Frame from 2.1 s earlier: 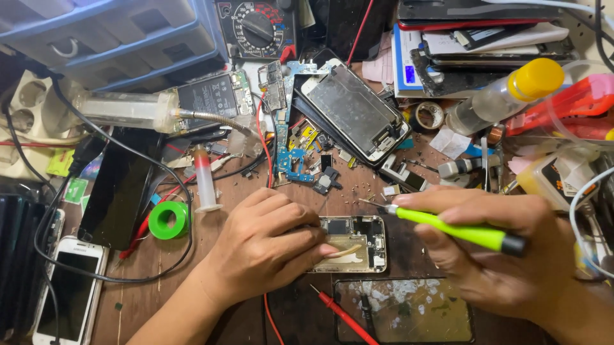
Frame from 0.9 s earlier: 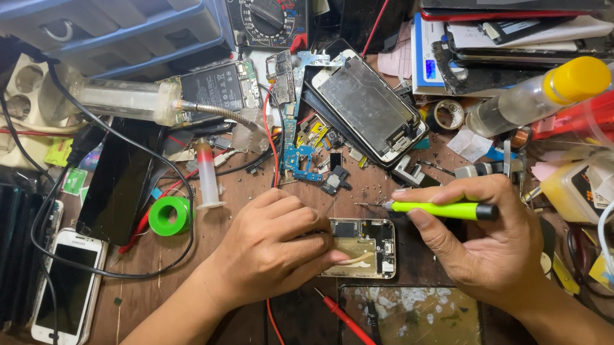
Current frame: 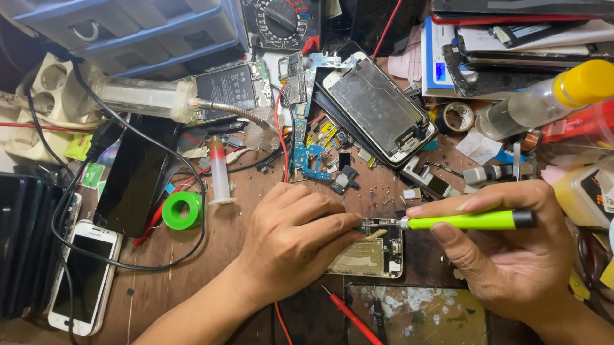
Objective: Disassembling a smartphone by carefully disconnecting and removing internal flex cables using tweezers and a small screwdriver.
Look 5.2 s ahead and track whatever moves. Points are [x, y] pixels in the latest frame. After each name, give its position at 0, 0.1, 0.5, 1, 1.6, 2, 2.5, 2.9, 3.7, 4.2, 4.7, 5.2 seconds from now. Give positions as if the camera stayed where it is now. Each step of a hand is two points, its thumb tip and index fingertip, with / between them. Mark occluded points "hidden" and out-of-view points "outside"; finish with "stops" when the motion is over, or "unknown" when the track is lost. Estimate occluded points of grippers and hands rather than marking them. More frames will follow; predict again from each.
lime green precision screwdriver: [460, 221] [459, 223] [454, 227] [453, 230] [451, 230] [456, 228] [454, 233] [455, 229] [493, 212] [468, 217] [469, 216] [511, 236]
left hand: [364, 230]/[358, 221] [365, 230]/[359, 221] [365, 231]/[358, 226] [364, 229]/[357, 229] [364, 229]/[357, 229] [364, 230]/[358, 228] [367, 232]/[358, 230] [369, 233]/[360, 230] [367, 240]/[361, 224] [371, 247]/[375, 231] [372, 247]/[371, 231] [393, 312]/[394, 267]
right hand: [439, 232]/[470, 207] [435, 233]/[469, 208] [431, 238]/[463, 212] [429, 241]/[461, 216] [426, 242]/[458, 214] [433, 237]/[464, 216] [429, 244]/[466, 216] [428, 252]/[477, 213] [457, 219]/[530, 172] [438, 230]/[500, 187] [437, 231]/[500, 188] [474, 241]/[557, 204]

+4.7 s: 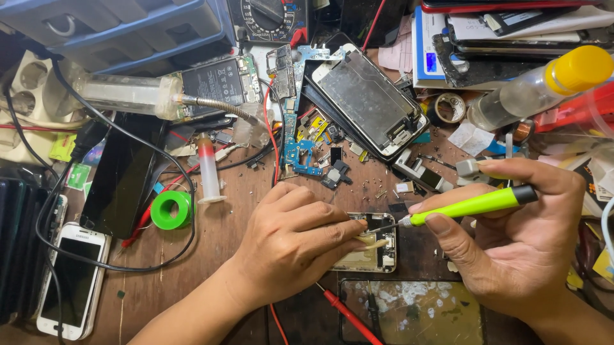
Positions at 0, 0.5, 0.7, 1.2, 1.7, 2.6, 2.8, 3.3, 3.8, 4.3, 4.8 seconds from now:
lime green precision screwdriver: [460, 208] [502, 227] [472, 239] [454, 246] [449, 247] [442, 248] [442, 249] [439, 253] [435, 264] [440, 269] [445, 258]
left hand: [364, 242]/[363, 226] [386, 307]/[387, 262] [386, 304]/[386, 259] [385, 294]/[386, 258] [384, 292]/[385, 258] [385, 295]/[384, 259] [385, 295]/[384, 258] [384, 295]/[383, 259] [381, 294]/[381, 260] [379, 292]/[382, 260] [380, 292]/[386, 254]
right hand: [429, 224]/[491, 178] [466, 234]/[549, 193] [443, 248]/[503, 206] [430, 256]/[474, 221] [426, 255]/[469, 226] [417, 259]/[451, 226] [415, 260]/[450, 229] [410, 266]/[453, 235] [398, 265]/[446, 242] [435, 279]/[458, 259] [439, 265]/[475, 230]

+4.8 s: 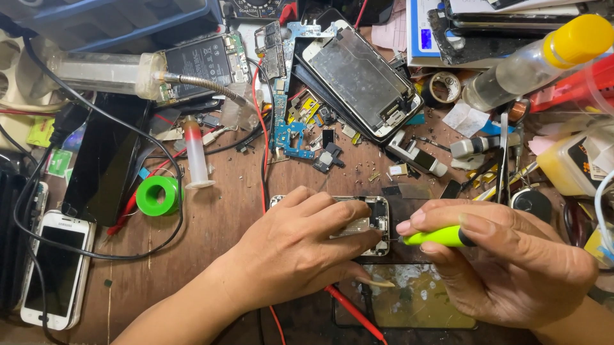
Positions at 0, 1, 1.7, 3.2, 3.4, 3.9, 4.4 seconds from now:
lime green precision screwdriver: [437, 237] [443, 235] [442, 235] [444, 237] [443, 236] [442, 237] [439, 278]
left hand: [371, 275]/[378, 236] [371, 273]/[380, 237] [370, 275]/[382, 236] [368, 261]/[380, 239] [368, 263]/[380, 238] [372, 272]/[380, 239] [370, 268]/[378, 239]
right hand: [431, 245]/[468, 206] [435, 241]/[479, 202] [436, 242]/[478, 203] [439, 246]/[478, 212] [434, 244]/[475, 206] [432, 243]/[478, 208] [414, 290]/[446, 283]

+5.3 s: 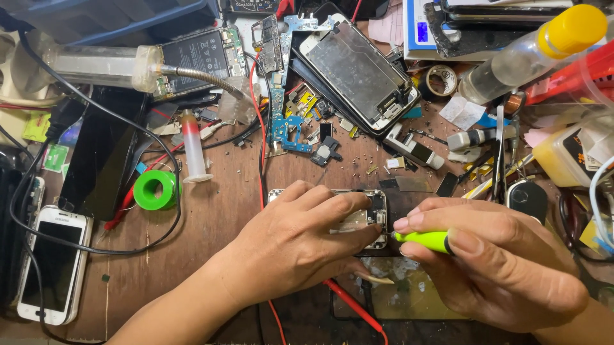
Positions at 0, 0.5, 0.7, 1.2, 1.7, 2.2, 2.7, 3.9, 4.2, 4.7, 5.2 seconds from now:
lime green precision screwdriver: [427, 240] [436, 234] [441, 234] [444, 221] [553, 202] [605, 216] [592, 234] [508, 209] [513, 196] [473, 216] [469, 231]
metal tweezers: [500, 161] [500, 161] [500, 161] [500, 161] [500, 161] [500, 161] [500, 161] [273, 246] [299, 244] [311, 227] [322, 242]
left hand: [370, 268]/[378, 231] [372, 268]/[377, 231] [370, 273]/[375, 229] [358, 263]/[352, 232] [357, 251]/[360, 230] [447, 176]/[466, 173] [524, 178]/[492, 191] [306, 262]/[298, 226] [337, 245]/[357, 235] [345, 227]/[343, 220] [361, 238]/[350, 240]
right hand: [415, 249]/[460, 223] [431, 238]/[425, 222] [434, 244]/[418, 230] [432, 235]/[489, 192] [594, 207]/[558, 185] outside [601, 214]/[564, 213] [500, 214]/[531, 176] [481, 215]/[526, 151] [432, 230]/[501, 181] [426, 248]/[499, 209]

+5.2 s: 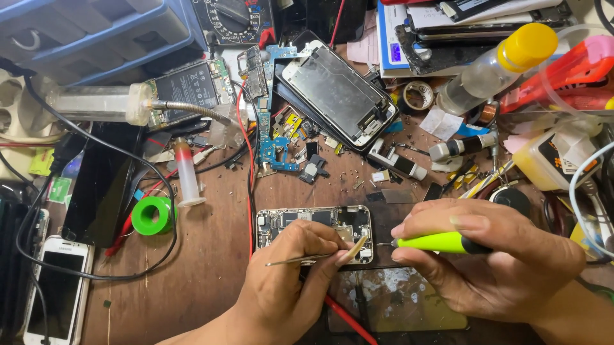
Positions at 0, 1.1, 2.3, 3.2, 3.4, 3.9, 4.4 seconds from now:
lime green precision screwdriver: [436, 242] [427, 247] [413, 243] stops
right hand: [402, 260]/[457, 221] [397, 265]/[447, 228] [387, 263]/[424, 222] [390, 259]/[426, 212] stops

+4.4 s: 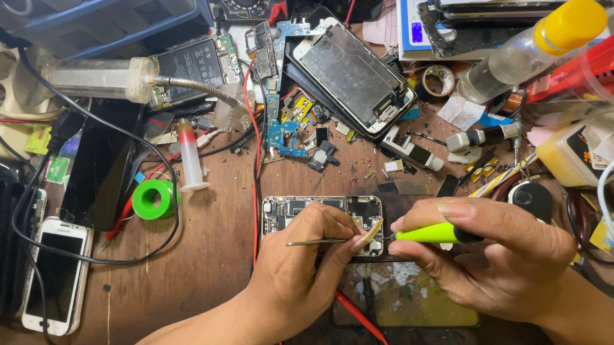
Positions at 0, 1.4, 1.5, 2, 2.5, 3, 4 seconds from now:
lime green precision screwdriver: [432, 233] [423, 250] [418, 252] [424, 240] [430, 243] [425, 240] [414, 258]
right hand: [401, 255]/[448, 206] [389, 253]/[426, 247] [386, 253]/[420, 252] [394, 254]/[443, 226] [399, 261]/[454, 228] [394, 256]/[448, 225] [420, 273]/[419, 265]

